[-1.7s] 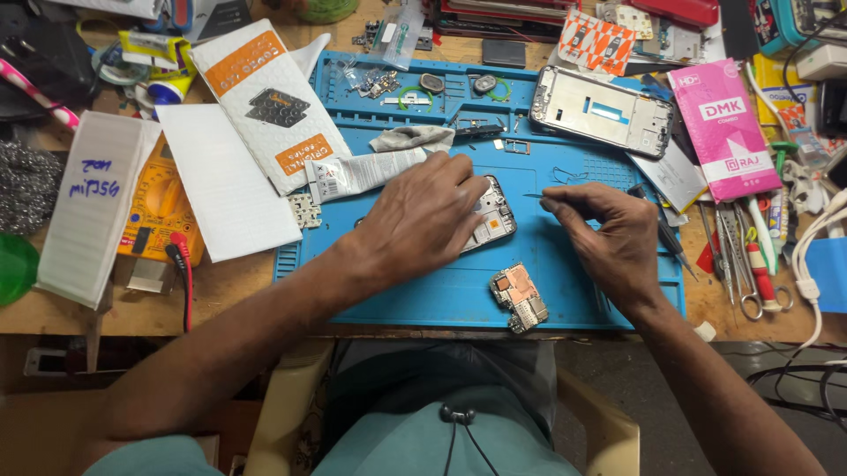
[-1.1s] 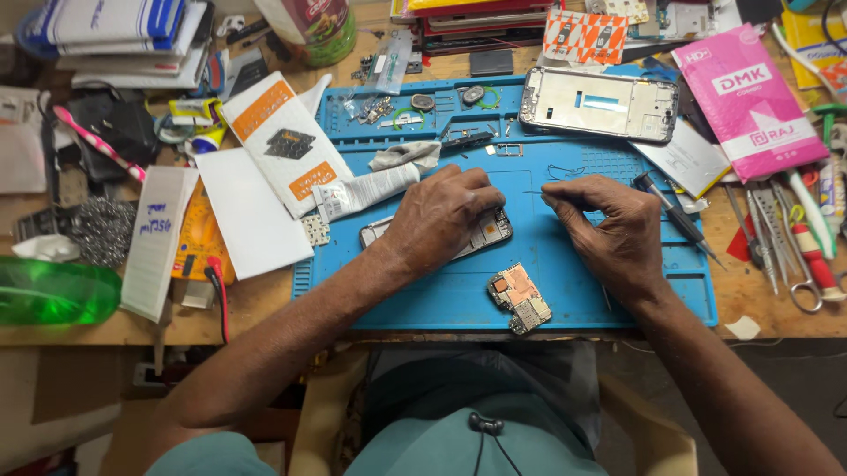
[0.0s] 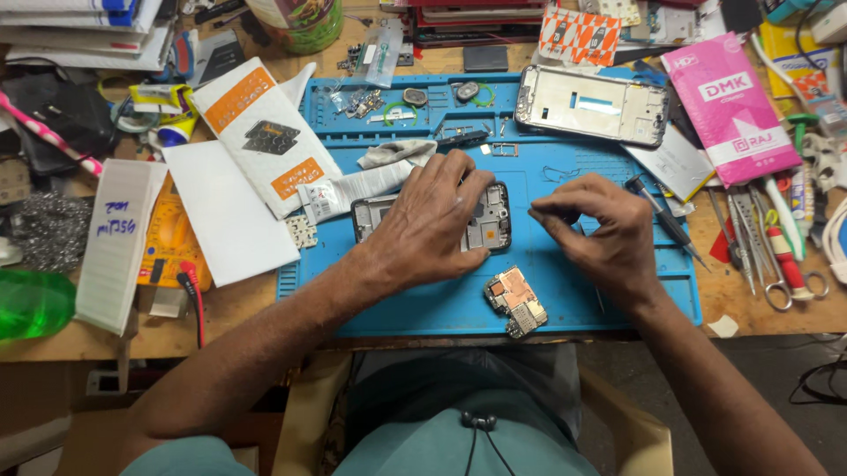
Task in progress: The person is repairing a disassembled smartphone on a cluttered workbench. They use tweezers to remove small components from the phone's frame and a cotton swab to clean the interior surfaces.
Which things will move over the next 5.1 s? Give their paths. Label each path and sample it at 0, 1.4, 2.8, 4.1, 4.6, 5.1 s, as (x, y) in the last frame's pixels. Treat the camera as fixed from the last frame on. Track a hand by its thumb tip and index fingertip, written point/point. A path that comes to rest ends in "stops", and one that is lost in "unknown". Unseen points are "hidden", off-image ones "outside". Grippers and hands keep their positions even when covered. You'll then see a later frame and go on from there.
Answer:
phone chassis with orange stickers: (431, 222) (750, 316) (747, 214) (720, 187) (677, 203) (623, 218)
thin metal blade tool: (535, 212) (819, 294) (801, 201) (784, 175) (780, 162) (726, 183)
left hand: (486, 249)/(490, 173) (791, 344)/(827, 281) (786, 244)/(814, 178) (759, 214)/(780, 151) (729, 196)/(719, 185) (669, 203)/(657, 200)
right hand: (537, 210)/(538, 197) (832, 301)/(819, 288) (818, 201)/(808, 195) (795, 179)/(792, 170) (788, 164)/(790, 156) (729, 188)/(734, 179)

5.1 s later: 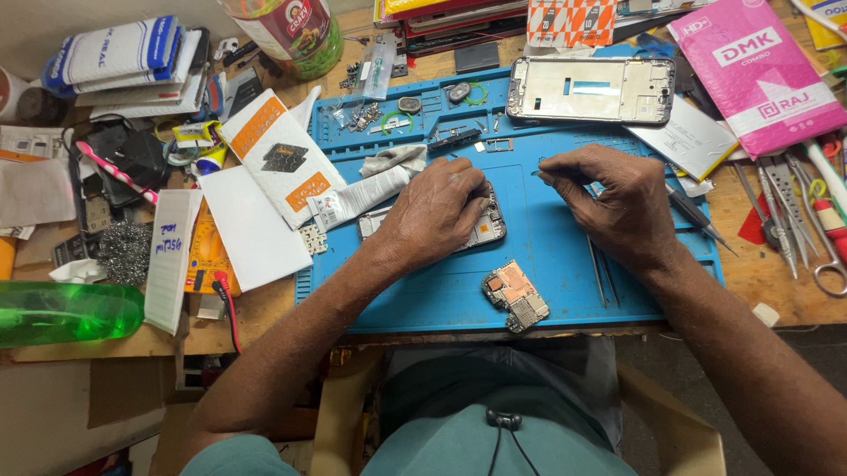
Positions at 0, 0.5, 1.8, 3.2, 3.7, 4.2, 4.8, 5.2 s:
phone chassis with orange stickers: (431, 226) (393, 244) (390, 291) (277, 378) (293, 355) (366, 339) (408, 316) (428, 310)
copper-shielded circuit board: (515, 295) (515, 295) (515, 295) (515, 295) (515, 295) (515, 295) (586, 366) (624, 344)
thin metal blade tool: (539, 173) (482, 201) (488, 247) (426, 313) (413, 345) (524, 355) hidden hidden
left hand: (486, 203)/(478, 199) (441, 221)/(435, 218) (440, 263)/(435, 259) (322, 420)/(309, 326) (347, 392)/(327, 304) (430, 376)/(406, 277) (474, 355)/(452, 253) (500, 349)/(477, 240)
right hand: (545, 179)/(546, 166) (490, 205)/(487, 193) (496, 252)/(493, 239) (432, 309)/(431, 301) (432, 358)/(428, 338) (540, 362)/(534, 346) (530, 455)/(552, 374) (587, 428)/(629, 328)

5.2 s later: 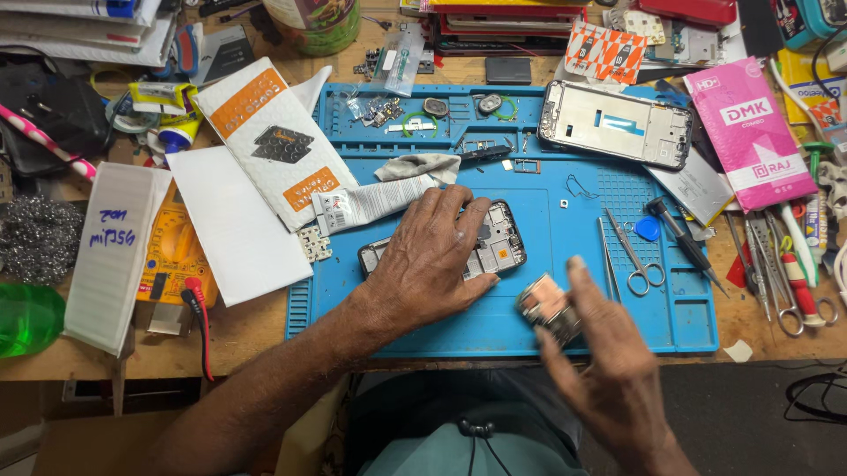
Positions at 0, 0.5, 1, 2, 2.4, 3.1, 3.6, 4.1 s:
phone chassis with orange stickers: (442, 253) (455, 241) (474, 240) (537, 243) (536, 233) (560, 231) (569, 238) (581, 248)
copper-shielded circuit board: (551, 309) (582, 239) stops
thin metal blade tool: hidden hidden hidden hidden hidden (609, 154) (584, 160) (590, 171)
left hand: (491, 282)/(485, 203) (502, 270)/(494, 191) (524, 269)/(513, 191) (528, 180)/(531, 176) (523, 165)/(529, 173) (549, 160)/(549, 165) (560, 166)/(560, 169) (572, 175)/(571, 177)
right hand: (542, 336)/(578, 265) (566, 265)/(622, 197) (641, 245)/(650, 221) (641, 209)/(655, 183) (631, 171)/(634, 149) (623, 159)/(624, 143) (596, 175)/(593, 157) (600, 188)/(601, 169)

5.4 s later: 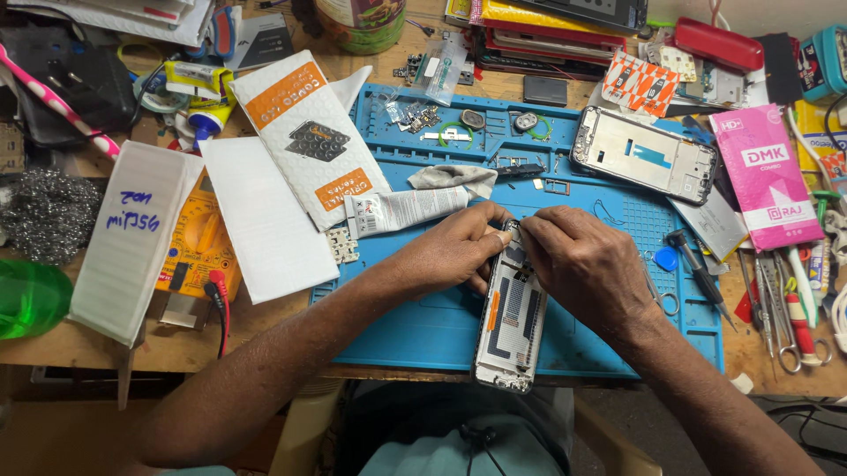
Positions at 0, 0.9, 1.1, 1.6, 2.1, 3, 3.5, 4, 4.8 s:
phone chassis with orange stickers: (512, 307) (507, 302) (490, 294) (447, 304) (429, 322) (450, 310) (441, 311) (422, 329) (411, 316)
thin metal blade tool: (519, 226) (622, 206) (611, 194) (577, 207) hidden hidden hidden (556, 313) (503, 329)
left hand: (510, 232)/(512, 228) (504, 230)/(512, 227) (486, 211)/(497, 212) (439, 217)/(455, 219) (425, 230)/(444, 231) (451, 219)/(460, 226) (441, 225)/(449, 234) (436, 253)/(444, 254) (463, 364)/(458, 252)
right hand: (526, 238)/(531, 229) (633, 216)/(637, 208) (618, 213)/(623, 197) (595, 227)/(584, 207) (664, 234)/(684, 197) (591, 310)/(622, 282) (587, 309)/(594, 299) (563, 321)/(571, 317) (512, 354)/(512, 336)

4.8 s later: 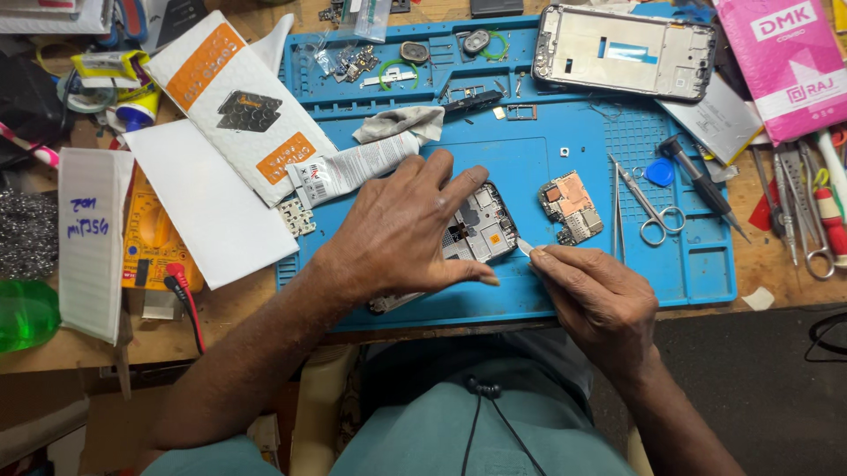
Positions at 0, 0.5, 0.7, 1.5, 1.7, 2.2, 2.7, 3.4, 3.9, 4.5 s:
phone chassis with orange stickers: (434, 249) (435, 233) (436, 229) (451, 233) (446, 230) (434, 226) (427, 221) (416, 223) (405, 221) (403, 216)
thin metal blade tool: (527, 249) (535, 227) (522, 208) (529, 205) (519, 205) (514, 198) (511, 198) (495, 200) (499, 216) (492, 215)
left hand: (491, 286)/(471, 180) (478, 259)/(484, 170) (481, 254)/(487, 162) (490, 255)/(486, 163) (487, 250)/(483, 157) (472, 244)/(471, 164) (467, 240)/(470, 158) (454, 245)/(460, 162) (447, 245)/(463, 161) (447, 248)/(468, 166)
right hand: (539, 272)/(536, 253) (551, 241)/(539, 222) (539, 222)/(537, 205) (539, 221)/(539, 205) (533, 220)/(529, 204) (531, 197)/(524, 186) (527, 196)/(521, 183) (509, 210)/(509, 191) (514, 215)/(502, 198) (531, 225)/(501, 211)

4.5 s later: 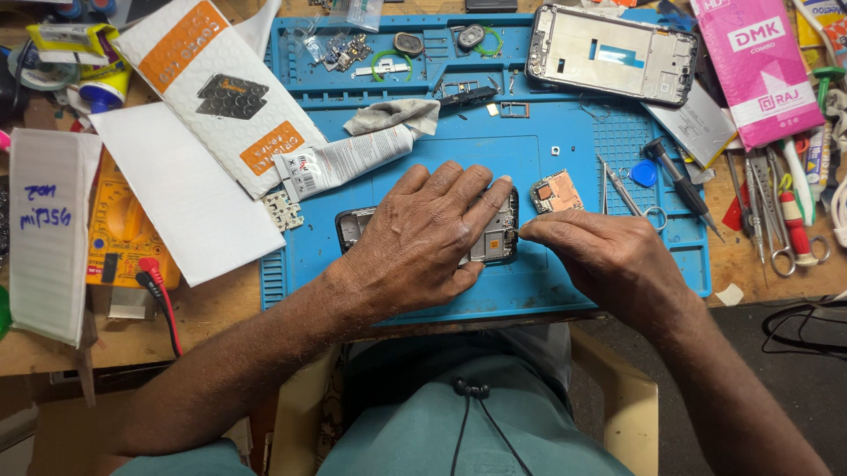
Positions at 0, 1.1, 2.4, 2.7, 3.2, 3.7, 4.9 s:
phone chassis with orange stickers: (426, 233) (444, 232) (471, 265) (471, 265) (471, 265) (460, 263) (358, 226)
silver phone frame with rectangular cutout: (611, 56) (611, 56) (611, 56) (611, 56) (611, 56) (611, 56) (611, 96)
thin metal blade tool: (519, 233) (589, 236) (615, 276) (618, 284) (608, 275) (661, 245) hidden
left hand: (473, 268)/(502, 182) (508, 255)/(520, 221) (536, 282)/(548, 276) (573, 200)/(567, 206) (544, 192)/(544, 192) (479, 303)/(490, 234) (443, 257)/(435, 193)
right hand: (559, 244)/(531, 229) (604, 239)/(606, 224) (624, 282)/(626, 273) (628, 290)/(633, 279) (617, 284)/(620, 273) (672, 248)/(682, 241) (647, 190)/(685, 72)

